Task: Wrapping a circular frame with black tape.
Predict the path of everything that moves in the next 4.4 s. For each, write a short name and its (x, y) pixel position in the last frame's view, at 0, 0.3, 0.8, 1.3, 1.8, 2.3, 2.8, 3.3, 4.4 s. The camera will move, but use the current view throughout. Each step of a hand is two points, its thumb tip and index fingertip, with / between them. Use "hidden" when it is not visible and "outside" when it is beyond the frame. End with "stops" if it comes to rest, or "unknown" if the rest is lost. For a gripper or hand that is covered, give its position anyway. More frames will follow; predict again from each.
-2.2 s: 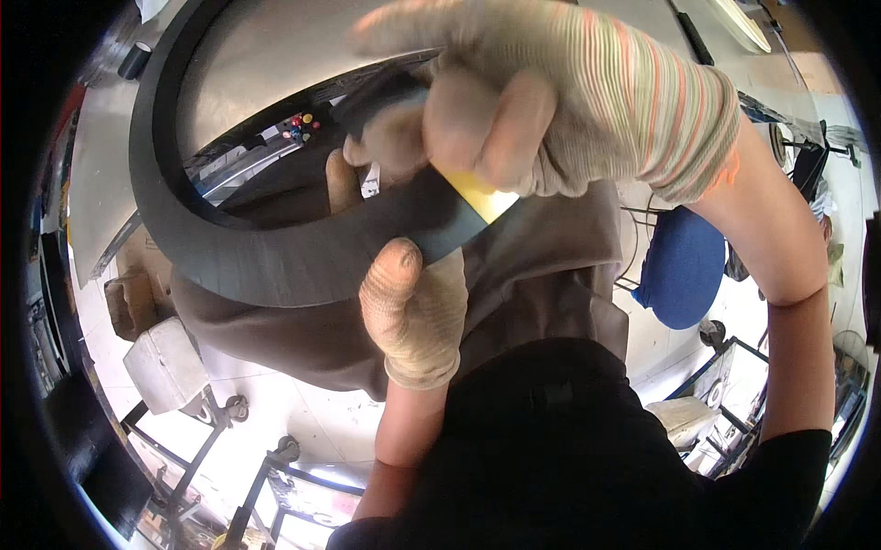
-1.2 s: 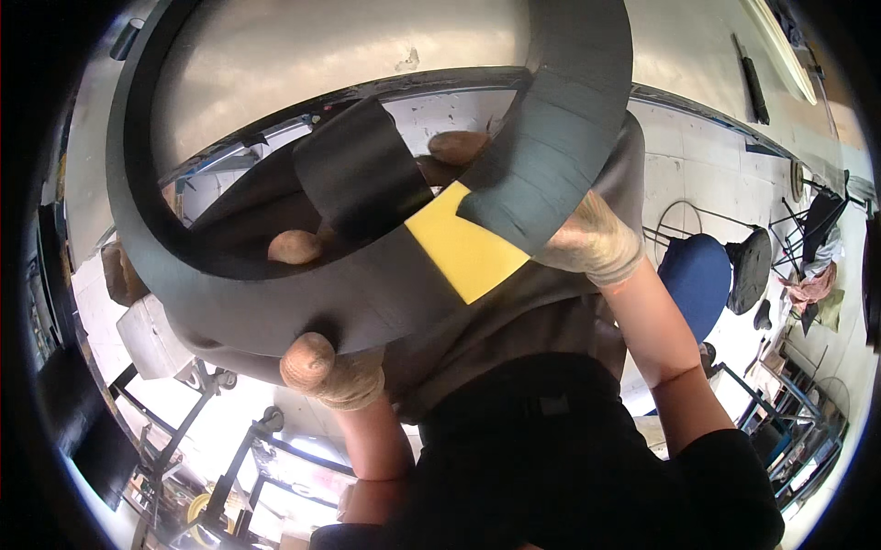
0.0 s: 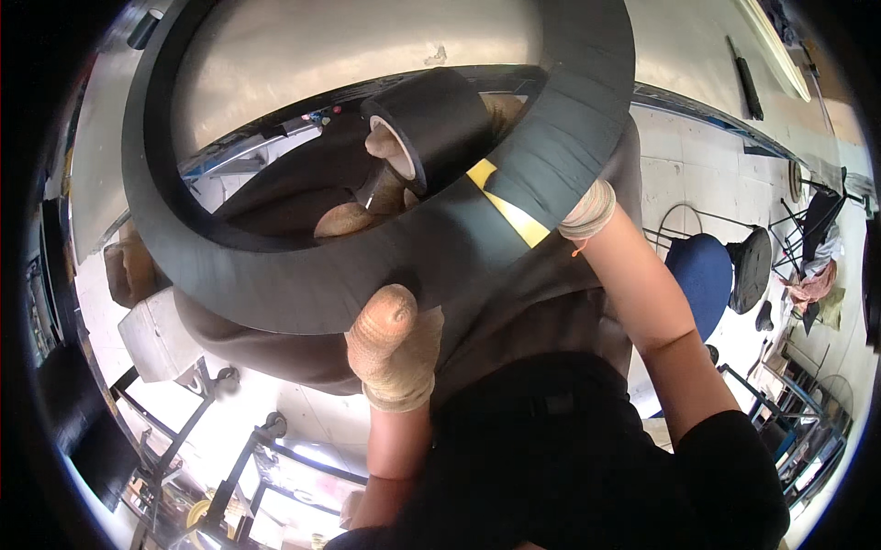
black tape-wrapped ring frame: (372, 117) (373, 113) (380, 95) (364, 112) (361, 112) (360, 122) (359, 133) (356, 105) (357, 97)
black tape roll: (429, 131) (411, 136) (476, 253) (388, 147) (395, 128) (527, 291) (413, 134) (381, 126) (602, 341)
left hand: (394, 307)/(354, 187) (420, 295)/(370, 165) (349, 283)/(345, 164) (349, 309)/(326, 188) (409, 291)/(364, 165) (405, 297)/(346, 182) (395, 304)/(350, 191) (401, 288)/(363, 181) (356, 270)/(341, 166)
right hand: (467, 174)/(439, 138) (705, 228)/(611, 230) (592, 297)/(485, 357) (441, 186)/(425, 159) (488, 97)/(439, 173) (522, 333)/(522, 319) (509, 158)/(477, 150) (422, 136)/(363, 120) (616, 374)/(584, 365)

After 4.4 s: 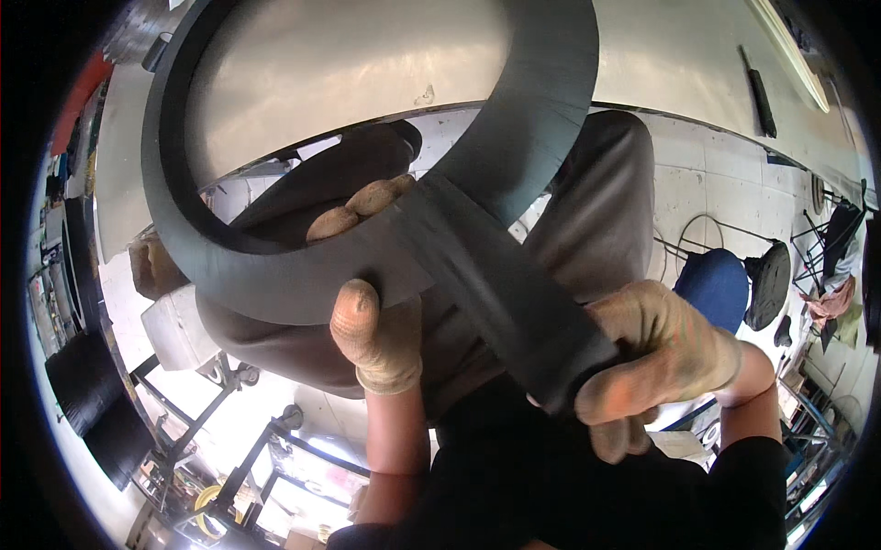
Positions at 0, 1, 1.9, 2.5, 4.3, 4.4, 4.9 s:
black tape-wrapped ring frame: (365, 124) (352, 119) (346, 104) stops
black tape roll: (575, 371) (539, 311) (466, 244) (469, 222) (478, 234) (476, 225) (471, 222)
black-handled knife: (760, 96) (760, 96) (760, 96) (743, 80) (557, 279) (523, 288) (492, 259)
left hand: (355, 298)/(348, 197) (391, 255)/(490, 186) (494, 340)/(442, 282) (485, 231)/(443, 190) (503, 244)/(468, 202) (513, 234)/(470, 193) (494, 235)/(473, 199)
right hand: (582, 404)/(559, 391) (556, 346)/(545, 337) (772, 217)/(753, 170) (737, 80)/(743, 73) (563, 300)/(548, 312) (566, 304)/(542, 331) (544, 290)/(506, 281)

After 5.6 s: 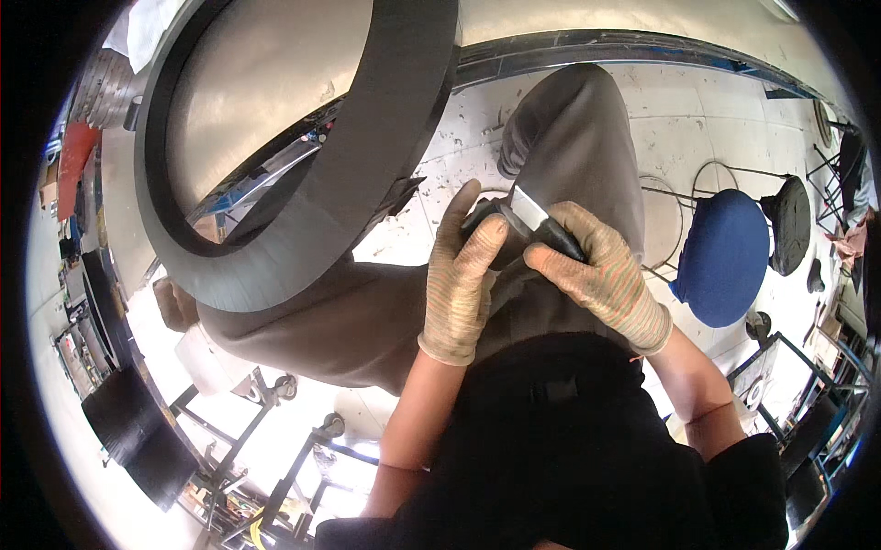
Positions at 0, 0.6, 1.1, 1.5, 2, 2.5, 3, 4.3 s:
black tape-wrapped ring frame: (292, 121) (292, 121) (292, 121) (292, 121) (292, 121) (292, 121) (292, 123) (226, 107)
black tape roll: (496, 231) outside outside stops
black-handled knife: (546, 225) outside outside outside hidden hidden hidden hidden
left hand: (501, 226)/(481, 193) (407, 250)/(384, 212) (412, 195)/(344, 180) (412, 188)/(360, 173) (414, 185)/(385, 175) (402, 201)/(376, 182) (389, 187)/(390, 178) (186, 250)/(228, 218)
right hand: (529, 244)/(534, 227) outside outside unknown

